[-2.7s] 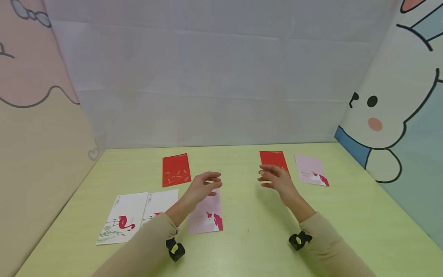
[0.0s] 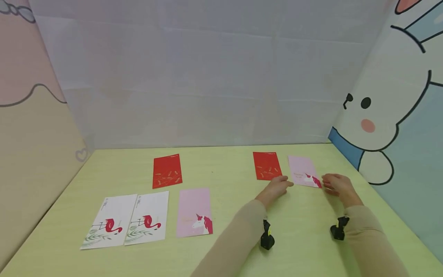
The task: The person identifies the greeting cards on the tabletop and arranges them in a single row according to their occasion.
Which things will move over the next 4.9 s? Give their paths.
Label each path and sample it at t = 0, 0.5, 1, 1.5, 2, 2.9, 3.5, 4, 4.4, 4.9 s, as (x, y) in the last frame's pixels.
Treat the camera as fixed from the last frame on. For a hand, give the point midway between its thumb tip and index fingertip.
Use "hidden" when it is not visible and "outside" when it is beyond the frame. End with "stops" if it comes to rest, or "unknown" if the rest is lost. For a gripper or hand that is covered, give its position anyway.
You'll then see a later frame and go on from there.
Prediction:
pink unicorn greeting card: (304, 172) (303, 172) (304, 171) (307, 173) (306, 173) (290, 172) (275, 174) (262, 181) (251, 186) (238, 191)
left hand: (290, 181) (293, 179) (293, 177) (296, 180) (291, 181) (275, 177) (261, 178) (248, 184) (237, 188) (225, 194)
right hand: (324, 177) (321, 178) (321, 179) (319, 182) (318, 178) (303, 177) (290, 178) (278, 183) (266, 188) (254, 192)

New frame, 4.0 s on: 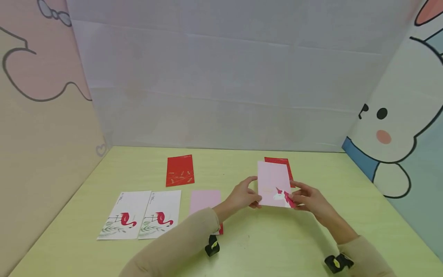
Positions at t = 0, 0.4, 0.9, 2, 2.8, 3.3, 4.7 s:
pink unicorn greeting card: (274, 184) (263, 188) (250, 193) (238, 208) stops
left hand: (259, 187) (248, 190) (236, 195) (225, 210) (224, 213) (224, 214) (220, 194)
right hand: (289, 188) (277, 192) (265, 195) (253, 207) (253, 209) (252, 210) (257, 183)

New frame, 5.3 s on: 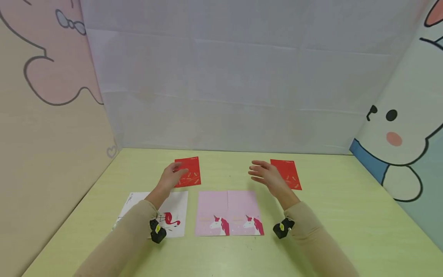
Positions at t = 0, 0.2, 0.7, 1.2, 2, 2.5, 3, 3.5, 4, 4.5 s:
red greeting card with gold pattern: (188, 171) (188, 171) (188, 171) (188, 172) (187, 171) (198, 169) (210, 169) (222, 171) (235, 174) (251, 181)
left hand: (184, 166) (177, 167) (175, 169) (175, 169) (173, 170) (183, 169) (195, 169) (205, 169) (219, 173) (233, 179)
right hand: (251, 165) (245, 163) (220, 166) (203, 171) (205, 172) (212, 169) (224, 168) (235, 169) (249, 174) (264, 182)

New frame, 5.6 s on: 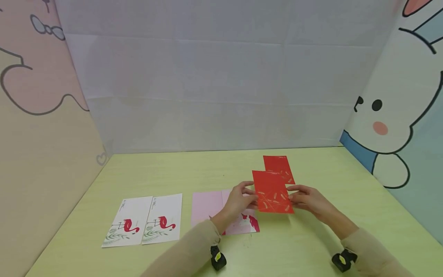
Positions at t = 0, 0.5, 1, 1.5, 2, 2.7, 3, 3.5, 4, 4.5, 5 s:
red greeting card with gold pattern: (272, 192) (282, 199) (286, 205) (285, 206) stops
left hand: (256, 189) (266, 198) (270, 204) (271, 206) (273, 208) (272, 209) (272, 210) (272, 193) (268, 174) (265, 172) (268, 171)
right hand: (287, 192) (297, 199) (300, 205) (299, 207) (299, 207) (298, 206) (296, 205) (299, 192) (304, 170) (301, 168) (298, 168)

